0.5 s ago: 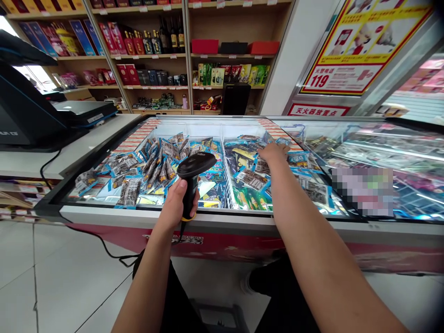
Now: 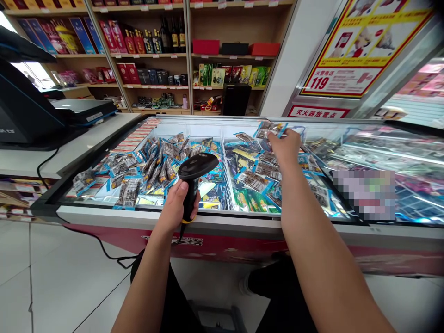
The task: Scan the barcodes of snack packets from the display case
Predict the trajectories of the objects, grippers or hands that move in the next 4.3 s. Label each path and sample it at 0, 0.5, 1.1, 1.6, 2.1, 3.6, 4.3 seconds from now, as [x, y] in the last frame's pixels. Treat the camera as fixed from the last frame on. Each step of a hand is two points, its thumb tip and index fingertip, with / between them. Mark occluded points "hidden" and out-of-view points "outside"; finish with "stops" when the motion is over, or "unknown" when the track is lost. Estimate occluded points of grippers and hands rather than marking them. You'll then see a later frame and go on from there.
blue-edged clear snack packet: [271, 130] [233, 138] [224, 158] hidden hidden hidden hidden
blue-edged clear snack packet: [245, 139] [245, 139] [245, 139] [245, 139] [242, 139] [228, 153] hidden
right hand: [267, 134]/[269, 135] [233, 133]/[236, 141] [221, 154]/[226, 157] [223, 149]/[224, 143] [240, 141]/[243, 140] [223, 144]/[228, 143] [210, 154]/[209, 148]

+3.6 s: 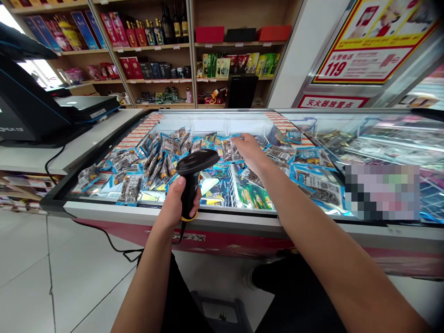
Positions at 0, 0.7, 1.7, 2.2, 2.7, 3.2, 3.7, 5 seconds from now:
blue-edged clear snack packet: hidden hidden [252, 127] [226, 142] [233, 150] [219, 163] [216, 168] hidden
blue-edged clear snack packet: [253, 178] [253, 178] [253, 178] [253, 178] [253, 178] [253, 178] [249, 176] [229, 157]
left hand: [184, 173]/[200, 182] [184, 174]/[200, 181] [183, 176]/[200, 181] [178, 174]/[198, 181] [177, 174]/[197, 179] [180, 175]/[197, 180] [180, 176]/[198, 182] [175, 172]/[197, 183]
right hand: [226, 138]/[232, 137] [212, 149]/[212, 143] [246, 133]/[244, 128] [225, 151]/[239, 152] [228, 153]/[235, 147] [216, 159]/[218, 164] [240, 179]/[255, 173] [228, 152]/[234, 152]

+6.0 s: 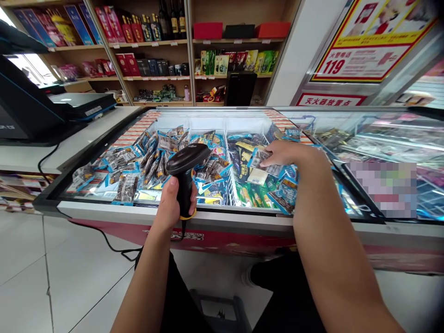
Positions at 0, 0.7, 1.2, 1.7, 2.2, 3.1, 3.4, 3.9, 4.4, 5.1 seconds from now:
black handheld barcode scanner: [186, 166] [188, 167] [191, 169] [189, 167] [189, 168] [189, 168] [190, 169] [187, 167] [197, 170] [200, 172]
blue-edged clear snack packet: hidden [232, 143] [233, 143] [237, 150] [231, 155] hidden hidden hidden hidden hidden
blue-edged clear snack packet: hidden hidden hidden hidden hidden [280, 137] [281, 133] [234, 127] [233, 139] [230, 141]
left hand: [174, 174]/[195, 177] [174, 172]/[197, 179] [178, 172]/[199, 184] [178, 173]/[196, 180] [177, 173]/[197, 179] [179, 174]/[198, 180] [179, 174]/[198, 180] [175, 174]/[196, 182] [186, 172]/[203, 183] [188, 173]/[205, 186]

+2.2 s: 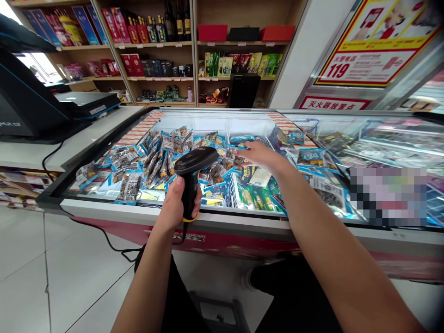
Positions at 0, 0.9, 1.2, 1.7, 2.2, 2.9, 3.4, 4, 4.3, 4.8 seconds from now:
black handheld barcode scanner: [193, 168] [193, 169] [194, 170] [191, 168] [201, 171] [204, 173] [200, 171] stops
blue-edged clear snack packet: hidden [284, 140] [285, 135] [238, 128] [237, 141] [234, 143] [237, 151] [228, 163] hidden hidden
blue-edged clear snack packet: hidden hidden hidden hidden hidden hidden hidden hidden [305, 155] [288, 149]
left hand: [181, 174]/[201, 180] [183, 174]/[201, 181] [183, 175]/[201, 181] [179, 174]/[199, 183] [190, 173]/[206, 184] [192, 174]/[208, 187] [187, 172]/[203, 182] stops
right hand: [229, 153]/[235, 145] [274, 138]/[279, 136] [280, 141]/[289, 137] [230, 136]/[236, 125] [234, 138]/[233, 139] [233, 141]/[233, 142] [236, 155]/[239, 155] [234, 147]/[234, 150] [293, 148]/[313, 141] [283, 156]/[289, 150]

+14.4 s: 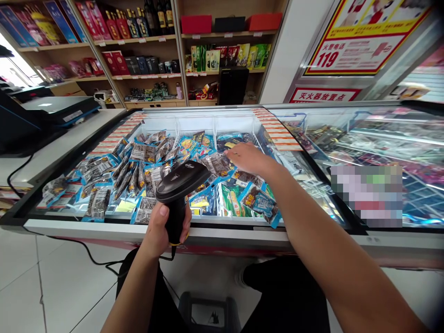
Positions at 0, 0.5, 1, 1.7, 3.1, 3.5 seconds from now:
black handheld barcode scanner: [180, 191] [180, 191] [186, 189] [187, 188] [185, 187] [190, 190]
blue-edged clear snack packet: hidden [248, 150] [226, 144] [237, 159] hidden hidden
blue-edged clear snack packet: [262, 203] [262, 203] [262, 203] [262, 203] [236, 146] [223, 154]
right hand: [226, 152]/[232, 164] [241, 163]/[246, 159] [228, 120]/[210, 137] [232, 143]/[237, 151] [233, 136]/[218, 132] [234, 132]/[218, 136]

